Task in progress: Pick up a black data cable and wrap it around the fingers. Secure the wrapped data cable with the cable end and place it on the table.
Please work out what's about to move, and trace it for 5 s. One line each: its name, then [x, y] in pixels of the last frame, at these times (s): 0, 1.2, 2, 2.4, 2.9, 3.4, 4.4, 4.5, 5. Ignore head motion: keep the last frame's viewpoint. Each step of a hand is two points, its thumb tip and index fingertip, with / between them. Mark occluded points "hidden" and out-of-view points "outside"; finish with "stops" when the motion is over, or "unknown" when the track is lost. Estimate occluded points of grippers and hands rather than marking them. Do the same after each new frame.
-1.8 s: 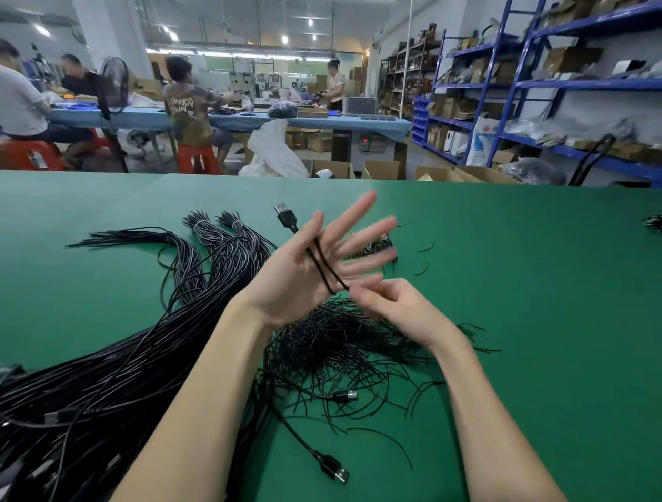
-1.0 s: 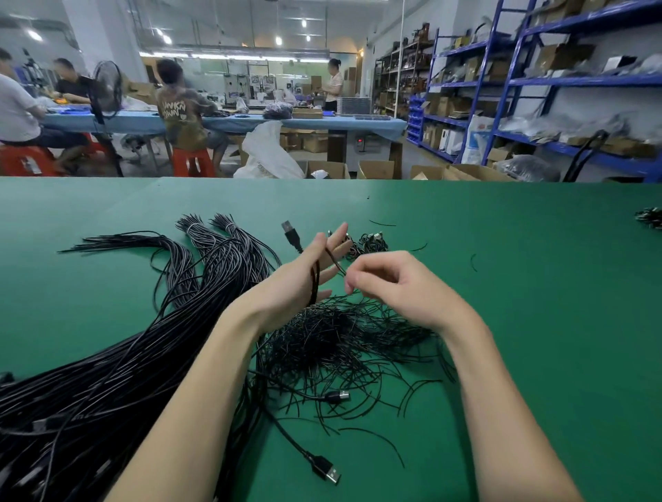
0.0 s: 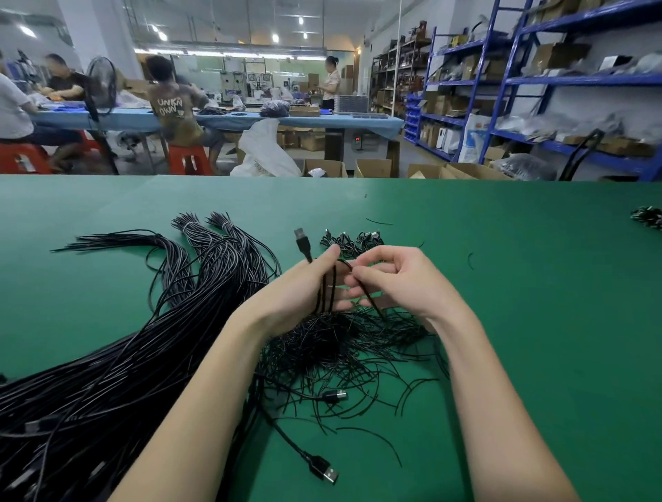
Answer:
black USB data cable: [328, 286] [347, 301] [352, 300] [360, 310] [355, 302] [356, 294] [348, 281] [349, 285] [347, 289]
left hand: [340, 249]/[365, 273] [366, 283]/[364, 299] [370, 273]/[385, 270] [372, 284]/[381, 302] [369, 292]/[358, 297] [365, 312]/[370, 312] [355, 281]/[361, 293] [356, 273]/[366, 289] [358, 280]/[357, 278]
right hand: [355, 272]/[352, 271] [338, 255]/[351, 278] [350, 248]/[353, 270] [351, 250]/[359, 284] [358, 244]/[362, 282] [354, 244]/[354, 283] [337, 261]/[333, 270] [342, 262]/[333, 270] [350, 260]/[342, 273]

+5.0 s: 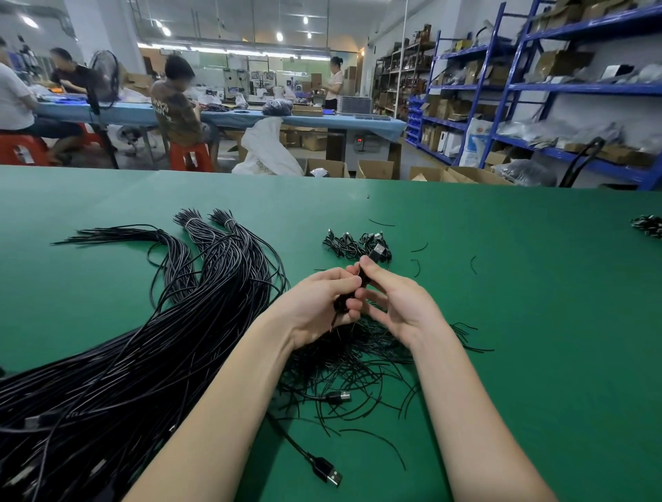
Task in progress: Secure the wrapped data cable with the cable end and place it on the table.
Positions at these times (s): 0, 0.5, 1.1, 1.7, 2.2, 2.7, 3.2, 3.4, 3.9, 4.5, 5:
black USB data cable: [352, 290] [357, 279] [332, 272] [332, 272] [344, 276] [357, 273] [356, 278] [356, 280] [359, 271] [377, 344] [352, 298]
black twist tie: hidden hidden hidden [375, 287] [350, 278] [353, 276] [354, 282] [358, 287] [360, 278] [368, 325] [354, 277]
left hand: [363, 281]/[362, 279] [360, 282]/[359, 280] [335, 274]/[333, 277] [336, 275]/[334, 278] [344, 280]/[346, 279] [354, 281]/[356, 279] [352, 277]/[357, 282] [353, 277]/[361, 281] [355, 274]/[361, 268] [364, 335]/[368, 330] [353, 280]/[354, 277]
right hand: [355, 260]/[347, 273] [359, 256]/[351, 271] [341, 325]/[353, 320] [374, 293]/[372, 289] [349, 287]/[348, 272] [355, 280]/[379, 277] [352, 288]/[362, 281] [356, 300]/[356, 286] [364, 286]/[361, 281] [367, 324]/[368, 316] [357, 286]/[353, 286]

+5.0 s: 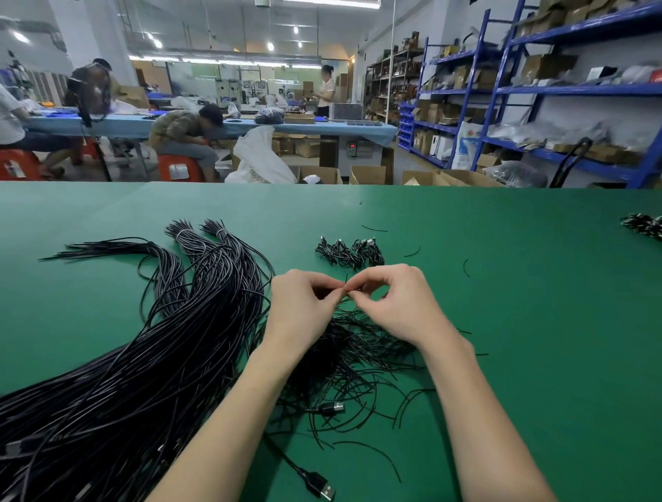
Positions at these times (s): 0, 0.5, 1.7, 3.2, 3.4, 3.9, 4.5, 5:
black USB data cable: [344, 306] hidden [347, 288] [342, 286] [344, 289] [339, 285] [334, 282] [339, 287]
black twist tie: [345, 285] [361, 284] [351, 287] [345, 281] [347, 285] [343, 280] [337, 285] [344, 290]
left hand: [345, 288]/[346, 284] [357, 290]/[364, 280] [349, 290]/[351, 286] [343, 285]/[351, 289] [346, 287]/[352, 289] [347, 279]/[351, 287] [333, 291]/[340, 289] [345, 289]/[347, 293]
right hand: [349, 294]/[345, 294] [363, 286]/[364, 283] [359, 288]/[355, 285] [348, 283]/[347, 282] [352, 289]/[349, 285] [347, 282]/[347, 282] [340, 283]/[336, 282] [345, 289]/[346, 286]

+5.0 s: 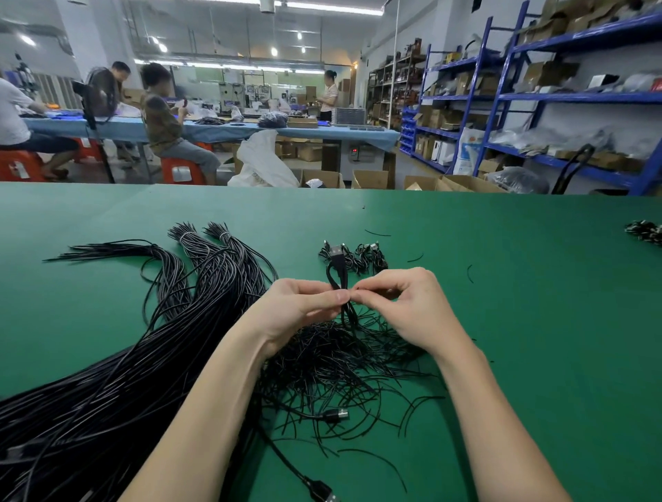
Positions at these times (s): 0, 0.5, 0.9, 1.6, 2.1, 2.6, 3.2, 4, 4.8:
black USB data cable: [344, 292] [350, 301] [350, 304] [349, 298] [351, 286] [352, 294] [356, 294] [353, 289] [360, 289]
black twist tie: [350, 295] [356, 302] [355, 304] [355, 296] [353, 283] [355, 294] [362, 295] [359, 289] [364, 296]
left hand: [350, 294]/[352, 298] [351, 310]/[355, 307] [353, 311]/[355, 310] [351, 305]/[353, 303] [356, 289]/[358, 291] [355, 300]/[357, 302] [362, 297]/[359, 297] [359, 288]/[359, 288] [357, 298]/[359, 287]
right hand: [351, 294]/[351, 291] [358, 306]/[357, 305] [355, 310]/[358, 307] [361, 303]/[357, 300] [362, 287]/[354, 280] [356, 295]/[355, 297] [361, 294]/[360, 298] [374, 284]/[365, 282] [358, 304]/[356, 304]

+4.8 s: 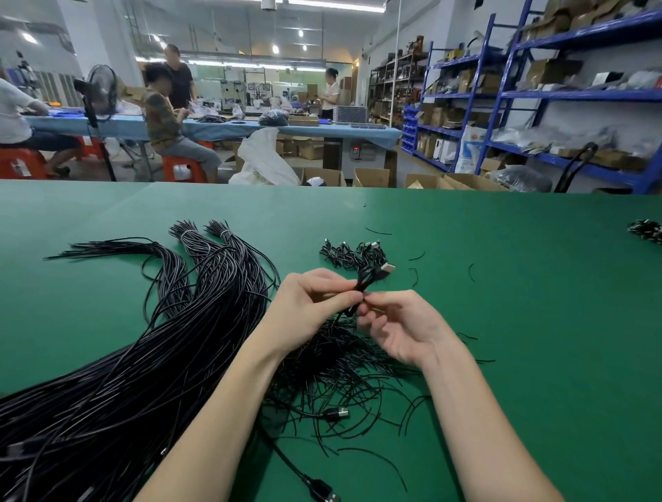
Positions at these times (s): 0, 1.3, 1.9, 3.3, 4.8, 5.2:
black USB data cable: [360, 288] [343, 285] [345, 291] [347, 286] [345, 278] [345, 280]
black twist tie: [364, 295] [350, 289] [347, 293] [352, 291] [348, 283] [348, 283]
left hand: [357, 296]/[359, 285] [348, 285]/[350, 283] [347, 289]/[355, 291] [351, 282]/[356, 288] [345, 275]/[349, 275] [347, 279]/[348, 286]
right hand: [359, 303]/[356, 303] [350, 287]/[346, 298] [345, 296]/[350, 291] [350, 303]/[347, 298] [347, 289]/[347, 290] [348, 291]/[353, 287]

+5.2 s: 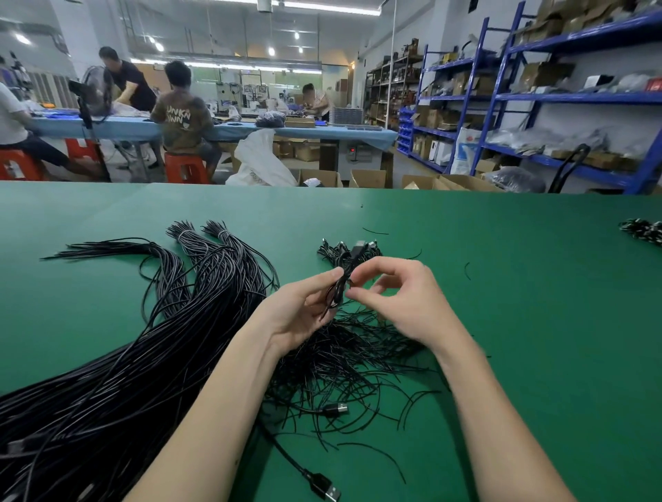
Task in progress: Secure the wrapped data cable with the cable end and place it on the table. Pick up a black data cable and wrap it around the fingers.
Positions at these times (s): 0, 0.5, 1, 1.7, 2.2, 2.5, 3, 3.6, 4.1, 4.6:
black USB data cable: [343, 277] [352, 274] [345, 272] [332, 269] [340, 279] [326, 275] [327, 254] [334, 254] [325, 255] [325, 255]
black twist tie: [346, 279] [352, 274] [345, 272] [332, 270] [340, 282] hidden hidden hidden hidden hidden
left hand: [345, 276]/[346, 282] [347, 275]/[355, 274] [342, 273]/[347, 270] [332, 266]/[328, 259] [341, 287]/[333, 273] [329, 283]/[320, 274] [332, 264]/[320, 248] [329, 267]/[333, 265] [352, 309]/[356, 309] [310, 294]/[298, 285]
right hand: [347, 288]/[351, 284] [353, 272]/[353, 281] [351, 275]/[348, 272] [337, 274]/[331, 280] [352, 287]/[344, 281] [364, 309]/[355, 310] [362, 309]/[356, 317] [360, 310]/[354, 317] [355, 313]/[352, 323] [363, 314]/[354, 314]

